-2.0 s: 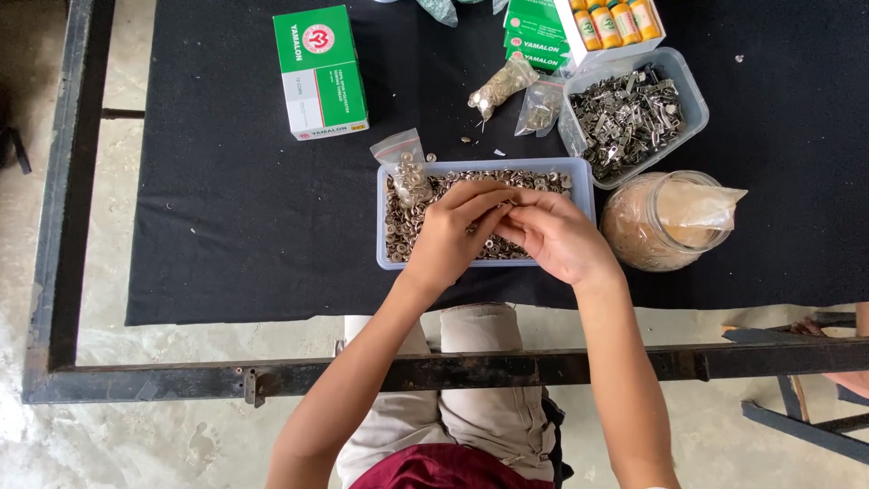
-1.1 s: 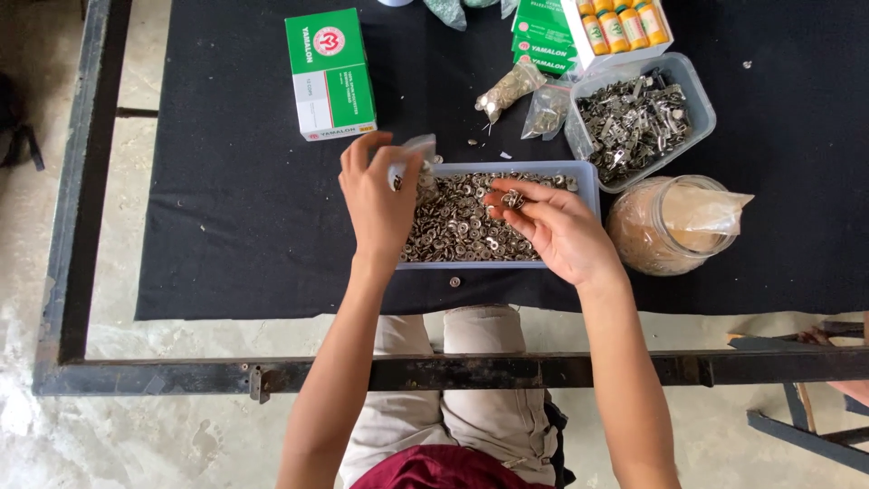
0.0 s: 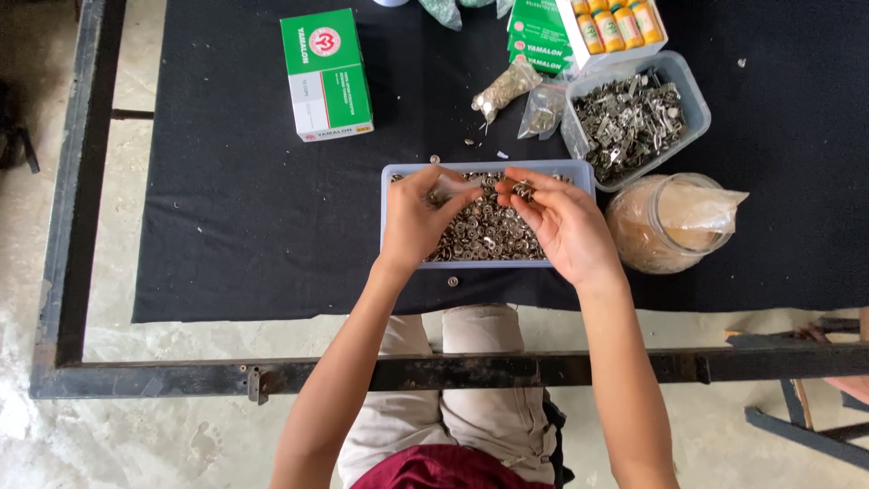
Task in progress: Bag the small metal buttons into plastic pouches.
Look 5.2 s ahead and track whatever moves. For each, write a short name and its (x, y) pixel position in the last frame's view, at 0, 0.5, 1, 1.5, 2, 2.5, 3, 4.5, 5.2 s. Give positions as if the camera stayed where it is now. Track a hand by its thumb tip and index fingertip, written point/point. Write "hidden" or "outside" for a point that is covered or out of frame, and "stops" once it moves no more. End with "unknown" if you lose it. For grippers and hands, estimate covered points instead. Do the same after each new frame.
small clear zip pouch of buttons: (447, 190) (467, 197) (477, 202) (474, 203) (477, 204) (476, 199) (476, 199) (464, 208) (460, 210)
handful of small metal buttons: (523, 190) (523, 192) (517, 194) (511, 196) (516, 199) (503, 197) (493, 191) hidden hidden
left hand: (482, 192)/(462, 195) (484, 195)/(492, 176) (488, 227)/(486, 187) (488, 217)/(484, 181) (491, 219)/(488, 186) (491, 219)/(487, 170) (492, 221)/(486, 168) (471, 220)/(477, 192) (469, 222)/(474, 195)
right hand: (532, 197)/(513, 172) (530, 203)/(510, 172) (523, 207)/(497, 178) (515, 210)/(492, 186) (497, 206)/(496, 180) (515, 199)/(491, 166) (497, 202)/(486, 157) (508, 201)/(496, 193) (491, 222)/(483, 211)

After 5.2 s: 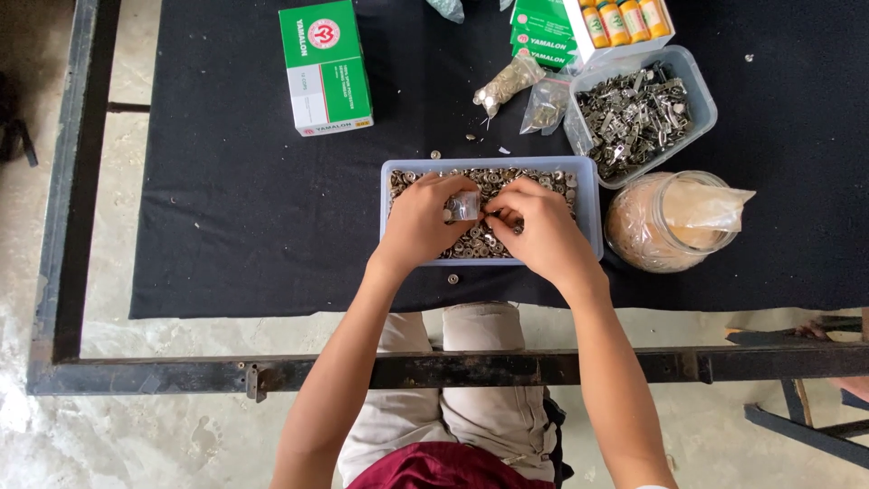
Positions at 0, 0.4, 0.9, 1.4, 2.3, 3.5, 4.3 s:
left hand: (470, 219)/(476, 191) (472, 221)/(478, 196) (468, 222)/(476, 206) (484, 206)/(494, 194) (493, 212)/(490, 186) (493, 203)/(496, 189) (496, 205)/(499, 191)
right hand: (493, 219)/(485, 208) (506, 198)/(502, 188) (509, 197)/(502, 189) (499, 209)/(494, 197) (498, 198)/(496, 199) (490, 206)/(492, 206) (499, 201)/(497, 201)

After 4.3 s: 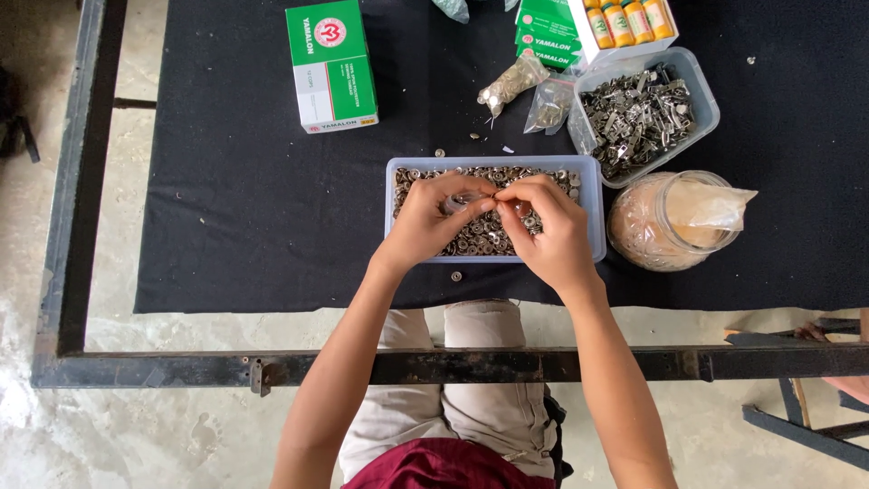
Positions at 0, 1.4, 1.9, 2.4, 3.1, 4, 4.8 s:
small clear zip pouch of buttons: (455, 202) (431, 183) (411, 170) (446, 183) (455, 191) (463, 210) (457, 213)
left hand: (499, 204)/(502, 191) (447, 185)/(440, 176) (430, 162)/(422, 142) (459, 184)/(462, 167) (460, 187)/(460, 175) (484, 218)/(489, 186) (489, 208)/(494, 200)
right hand: (502, 201)/(500, 200) (475, 233)/(469, 230) (440, 257)/(446, 250) (506, 215)/(516, 231) (528, 199)/(525, 197) (515, 204)/(498, 201) (493, 213)/(494, 203)

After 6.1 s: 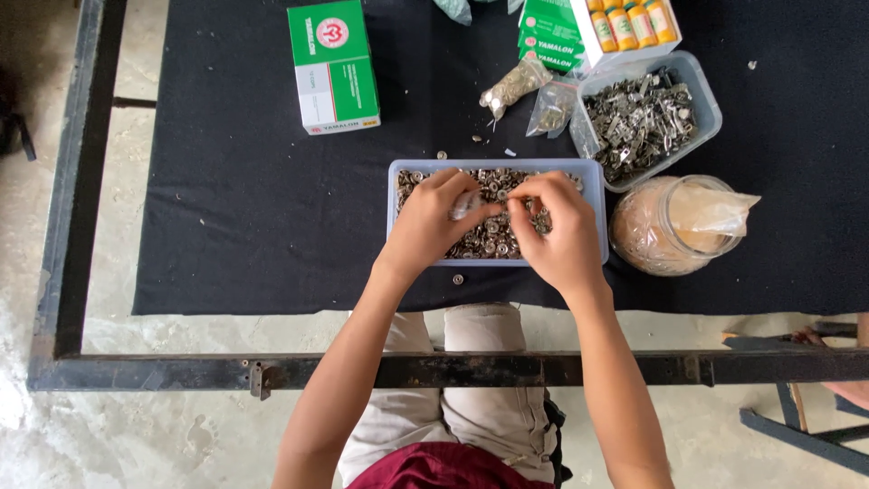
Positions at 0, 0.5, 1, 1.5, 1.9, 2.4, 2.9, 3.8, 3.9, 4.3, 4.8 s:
small clear zip pouch of buttons: (464, 205) (463, 203) (456, 194) (468, 213) (463, 205) (460, 198) (477, 194) (453, 165) (451, 170) (470, 182) (446, 176)
left hand: (496, 210)/(479, 196) (490, 198)/(492, 177) (475, 185)/(479, 168) (487, 214)/(493, 198) (483, 201)/(489, 184) (495, 214)/(478, 184) (495, 211)/(488, 159) (455, 172)/(457, 147) (451, 176)/(455, 159) (466, 183)/(479, 167) (467, 173)/(461, 146)
right hand: (514, 197)/(509, 196) (501, 211)/(495, 194) (484, 247)/(487, 191) (500, 215)/(496, 194) (491, 229)/(489, 216) (489, 240)/(490, 224) (513, 201)/(512, 198) (521, 193)/(517, 180) (511, 202)/(506, 190) (507, 210)/(489, 185) (510, 205)/(505, 187)

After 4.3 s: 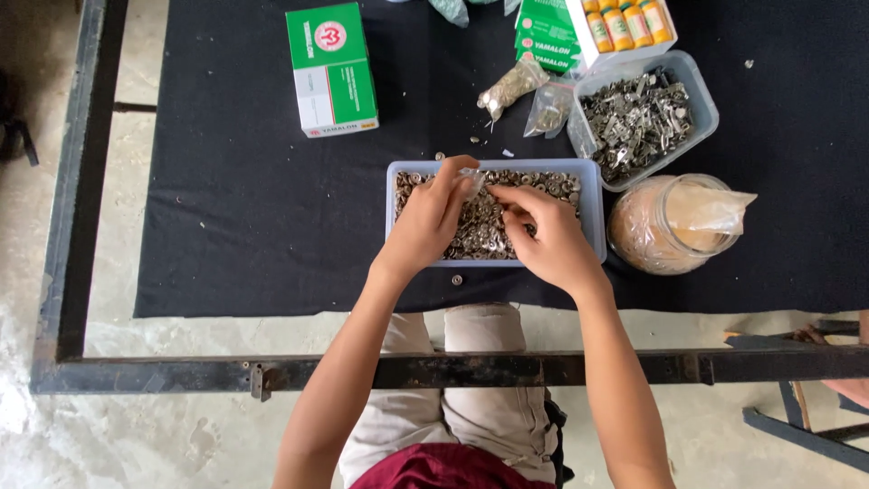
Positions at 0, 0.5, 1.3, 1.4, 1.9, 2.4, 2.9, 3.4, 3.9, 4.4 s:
small clear zip pouch of buttons: (468, 183) (444, 178) (457, 207) (463, 220) (450, 192) (453, 193) (461, 203) stops
left hand: (464, 185)/(477, 169) (465, 175)/(459, 148) (480, 207)/(479, 199) (490, 222)/(490, 220) (457, 189)/(460, 178) (448, 196)/(456, 185) (467, 199)/(480, 187) (487, 220)/(494, 189) (483, 218)/(495, 184) (496, 212)/(502, 191)
right hand: (505, 211)/(487, 187) (508, 207)/(503, 189) (517, 221)/(497, 220) (514, 236)/(493, 246) (525, 207)/(506, 204) (532, 202)/(519, 184) (499, 218)/(494, 196) (509, 209)/(500, 197) (501, 204)/(495, 194) (498, 213)/(498, 196)

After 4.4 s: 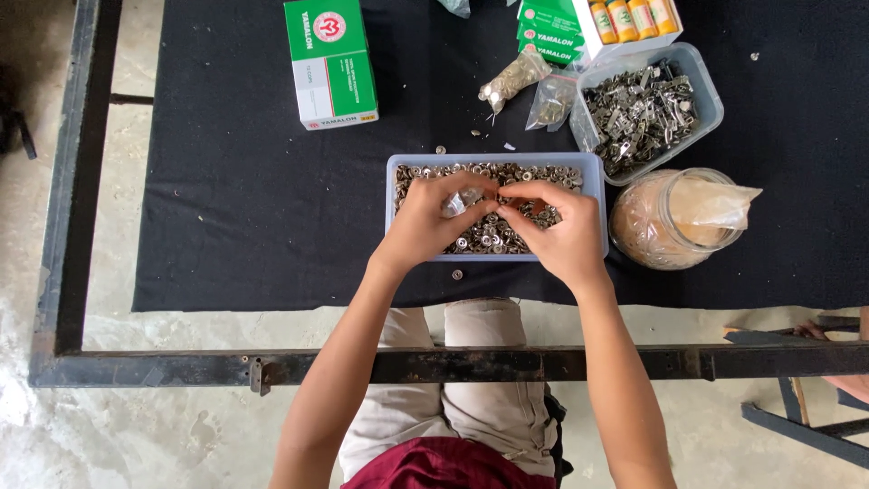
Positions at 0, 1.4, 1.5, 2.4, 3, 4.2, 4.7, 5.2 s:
small clear zip pouch of buttons: (460, 202) (430, 181) (443, 187) (437, 177) (450, 186) (458, 203) (465, 198) (472, 206)
left hand: (496, 207)/(501, 186) (442, 168)/(445, 158) (449, 180)/(451, 172) (462, 171)/(448, 138) (472, 184)/(461, 159) (467, 213)/(480, 187) (496, 220)/(494, 164) (489, 221)/(501, 169)
right hand: (497, 208)/(498, 191) (486, 233)/(479, 237) (488, 224)/(484, 226) (480, 235)/(478, 246) (514, 193)/(507, 192) (496, 211)/(491, 204) (499, 201)/(503, 190) (494, 209)/(487, 196)

